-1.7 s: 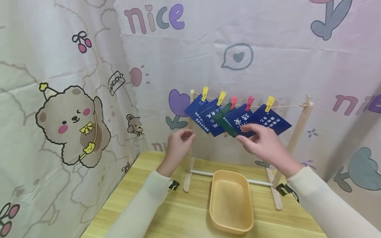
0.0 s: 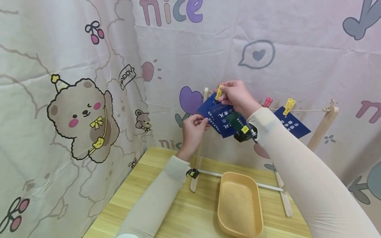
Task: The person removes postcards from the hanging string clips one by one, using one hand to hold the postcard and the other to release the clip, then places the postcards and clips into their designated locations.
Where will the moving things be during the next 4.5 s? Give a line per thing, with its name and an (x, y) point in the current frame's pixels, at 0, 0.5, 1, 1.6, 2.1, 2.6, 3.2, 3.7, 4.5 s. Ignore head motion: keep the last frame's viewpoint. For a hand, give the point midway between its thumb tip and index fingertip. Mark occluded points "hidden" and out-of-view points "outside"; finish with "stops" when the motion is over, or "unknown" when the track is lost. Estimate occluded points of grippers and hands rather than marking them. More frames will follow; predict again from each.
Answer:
blue postcard with two text lines: (209, 112) (209, 115) (208, 119) (201, 128) (202, 139) (212, 162) (209, 177) (207, 182) (204, 186)
yellow clothespin: (218, 93) (222, 89) (223, 85) (226, 86) (234, 108) (248, 144) (258, 167) (249, 169) (238, 170)
left hand: (204, 119) (202, 121) (198, 125) (186, 133) (186, 140) (196, 155) (195, 169) (193, 173) (191, 177)
right hand: (216, 85) (220, 81) (223, 77) (226, 78) (231, 99) (245, 136) (254, 160) (245, 168) (234, 171)

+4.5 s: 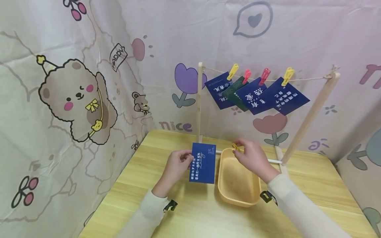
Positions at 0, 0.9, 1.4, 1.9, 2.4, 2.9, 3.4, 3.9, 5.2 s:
blue postcard with two text lines: (202, 163) (200, 165) (198, 166) (197, 168) (197, 169) (198, 177) (197, 185) (198, 187) (197, 193)
yellow clothespin: (236, 147) (225, 154) (221, 157) (220, 159) (222, 158) (229, 163) stops
left hand: (190, 156) (189, 159) (187, 160) (187, 162) (187, 163) (188, 172) (187, 179) (187, 182) (186, 156)
right hand: (231, 148) (226, 160) (227, 161) (225, 163) (224, 163) (233, 156) (240, 161) (239, 164) (237, 157)

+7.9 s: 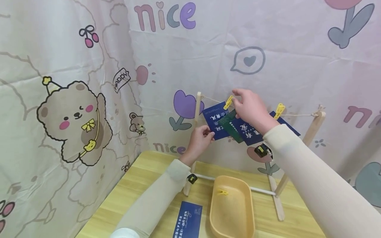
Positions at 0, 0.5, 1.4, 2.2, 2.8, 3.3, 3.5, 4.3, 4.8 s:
blue postcard with four text lines: (215, 120) (215, 120) (215, 122) (212, 129) (207, 140) (210, 163) (208, 171) (202, 179) (198, 179)
yellow clothespin: (229, 102) (227, 104) (229, 100) (230, 101) (234, 134) (240, 156) (239, 166) (231, 181) (229, 185)
left hand: (210, 134) (209, 134) (209, 136) (203, 143) (197, 155) (196, 175) (194, 181) (188, 187) (185, 188)
right hand: (229, 93) (227, 93) (228, 90) (230, 92) (233, 124) (236, 152) (236, 163) (228, 182) (224, 185)

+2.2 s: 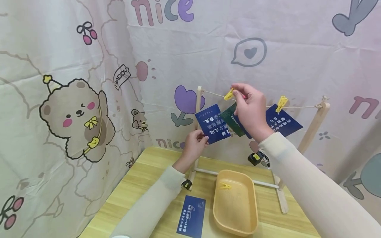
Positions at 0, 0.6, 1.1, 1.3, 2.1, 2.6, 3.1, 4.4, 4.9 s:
blue postcard with four text lines: (213, 124) (208, 135) (210, 157) (209, 166) (203, 173) (199, 174) (197, 174) (196, 175) (197, 178)
yellow clothespin: (229, 95) (234, 129) (241, 150) (239, 161) (233, 175) (232, 180) (224, 190) (220, 191) (225, 190)
left hand: (204, 138) (199, 150) (197, 171) (196, 176) (190, 182) (187, 183) (186, 183) (185, 186) (185, 187)
right hand: (230, 86) (234, 119) (237, 146) (237, 158) (229, 176) (226, 179) (224, 191) (222, 193) (225, 187)

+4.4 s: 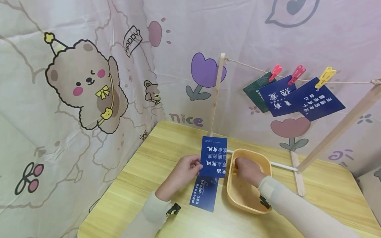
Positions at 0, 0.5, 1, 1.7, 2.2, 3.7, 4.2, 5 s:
blue postcard with four text lines: (213, 157) (214, 159) (213, 163) (207, 181) (207, 188) (207, 190) (209, 192) (209, 192)
left hand: (200, 166) (200, 167) (200, 171) (192, 187) (193, 193) (192, 185) (211, 157) (246, 104)
right hand: (237, 175) (241, 169) (233, 180) (210, 205) (206, 212) (207, 207) (231, 187) (274, 129)

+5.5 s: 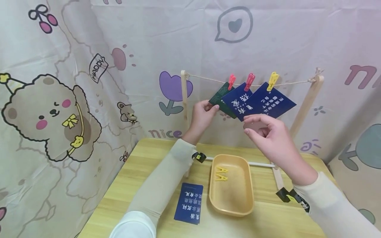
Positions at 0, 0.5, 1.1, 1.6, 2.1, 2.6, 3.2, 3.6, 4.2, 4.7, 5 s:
green postcard: (223, 100) (223, 102) (223, 103) (222, 103) (222, 106) (220, 112) (216, 120) (213, 131) (199, 150) (195, 154) (195, 157)
red clothespin: (232, 82) (232, 82) (231, 82) (231, 82) (234, 76) (236, 72) (231, 95) (227, 114) (226, 157) (221, 180) (219, 183)
left hand: (215, 104) (213, 104) (213, 105) (212, 104) (210, 107) (207, 112) (201, 120) (198, 130) (184, 148) (181, 151) (181, 154)
right hand: (241, 127) (233, 91) (229, 73) (228, 77) (232, 69) (235, 66) (229, 90) (223, 113) (221, 159) (216, 184) (216, 189)

